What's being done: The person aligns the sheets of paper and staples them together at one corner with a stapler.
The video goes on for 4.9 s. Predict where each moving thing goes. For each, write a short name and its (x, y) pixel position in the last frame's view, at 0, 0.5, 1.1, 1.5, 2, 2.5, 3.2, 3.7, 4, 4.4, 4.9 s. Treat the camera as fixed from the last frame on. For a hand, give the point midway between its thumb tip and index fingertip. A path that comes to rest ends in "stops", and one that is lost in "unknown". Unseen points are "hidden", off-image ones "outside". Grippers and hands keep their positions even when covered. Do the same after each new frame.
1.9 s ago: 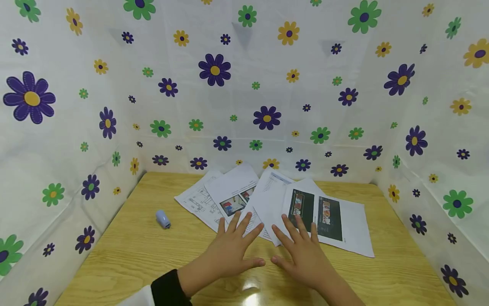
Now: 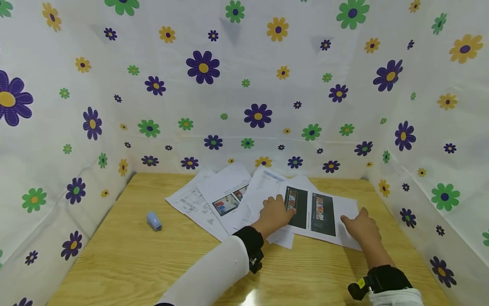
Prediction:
sheet with two dark screenshots: (319, 215) (319, 216) (319, 215) (321, 217) (318, 224) (314, 224) (305, 209) (287, 209) (274, 213) (256, 230) (248, 249)
left hand: (278, 202) (275, 202) (276, 202) (273, 201) (274, 204) (264, 200) (267, 198) (248, 193) (237, 197) (220, 211) (212, 230)
right hand: (341, 210) (341, 209) (338, 211) (342, 203) (318, 199) (322, 199) (318, 198) (303, 199) (292, 204) (276, 219) (268, 237)

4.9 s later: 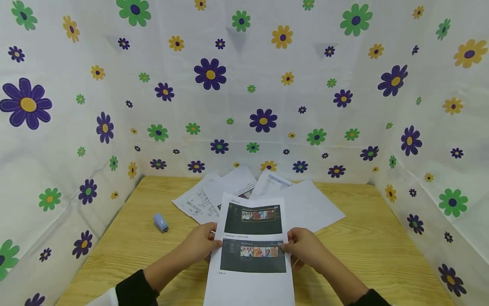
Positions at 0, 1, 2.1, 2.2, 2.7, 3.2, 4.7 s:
sheet with two dark screenshots: (252, 252) (249, 266) (253, 263) stops
left hand: (217, 232) (214, 251) (216, 248) (216, 248) (215, 248) (216, 247) (260, 197)
right hand: (273, 240) (271, 258) (274, 254) (274, 254) (276, 253) (278, 252) (305, 219)

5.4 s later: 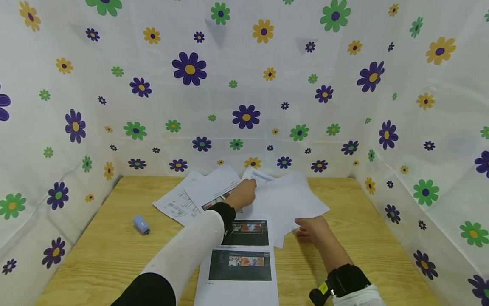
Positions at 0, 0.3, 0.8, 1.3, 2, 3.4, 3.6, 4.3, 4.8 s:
blank white sheet: (283, 203) (291, 193) (303, 180) (299, 173) (268, 178) (239, 233) (239, 236) (237, 244) (237, 245)
left hand: (246, 186) (248, 181) (255, 176) (254, 164) (229, 171) (205, 222) (203, 226) (200, 236) (199, 237)
right hand: (291, 217) (296, 213) (307, 199) (306, 186) (287, 184) (259, 221) (258, 224) (258, 231) (259, 232)

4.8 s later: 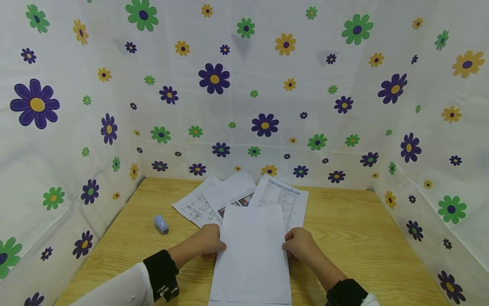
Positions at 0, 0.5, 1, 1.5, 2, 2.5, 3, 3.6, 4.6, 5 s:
sheet with printed table: (283, 204) (283, 204) (283, 204) (283, 204) (283, 204) (283, 204) (289, 209) (293, 200) (305, 180) (296, 176)
left hand: (215, 239) (216, 239) (220, 234) (230, 212) (244, 195) (252, 193) (248, 192) (253, 189) (256, 167) (244, 163)
right hand: (274, 238) (276, 243) (280, 239) (292, 223) (300, 209) (301, 210) (298, 210) (303, 209) (311, 182) (303, 178)

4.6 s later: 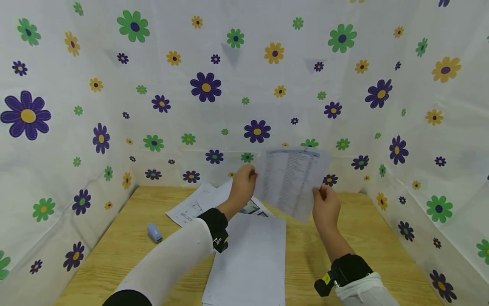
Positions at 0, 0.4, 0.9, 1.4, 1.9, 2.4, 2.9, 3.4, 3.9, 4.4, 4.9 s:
sheet with printed table: (288, 182) (278, 178) (259, 196) (250, 221) (248, 247) (249, 258) (250, 261) (250, 262) (249, 262) (250, 262) (253, 260)
left hand: (249, 172) (237, 169) (221, 183) (215, 204) (213, 230) (212, 243) (214, 244) (213, 245) (212, 245) (210, 243) (215, 243)
right hand: (303, 185) (295, 182) (280, 193) (271, 214) (270, 233) (273, 244) (273, 248) (273, 251) (274, 251) (275, 247) (275, 241)

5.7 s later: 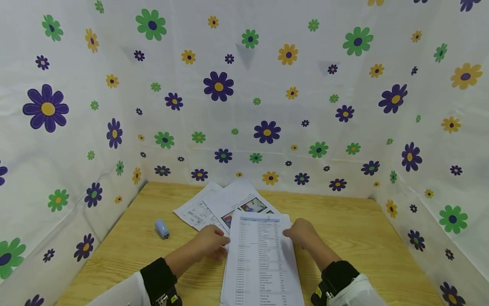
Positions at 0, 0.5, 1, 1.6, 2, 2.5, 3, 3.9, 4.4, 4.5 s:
sheet with three color photos: (242, 206) (242, 206) (242, 206) (236, 208) (237, 206) (236, 201) (234, 190) (245, 178) (248, 179) (248, 183)
left hand: (220, 233) (211, 215) (206, 214) (212, 214) (214, 215) (220, 213) (210, 200) (217, 172) stops
right hand: (279, 229) (262, 207) (261, 209) (262, 208) (263, 203) (261, 200) (263, 192) (271, 174) stops

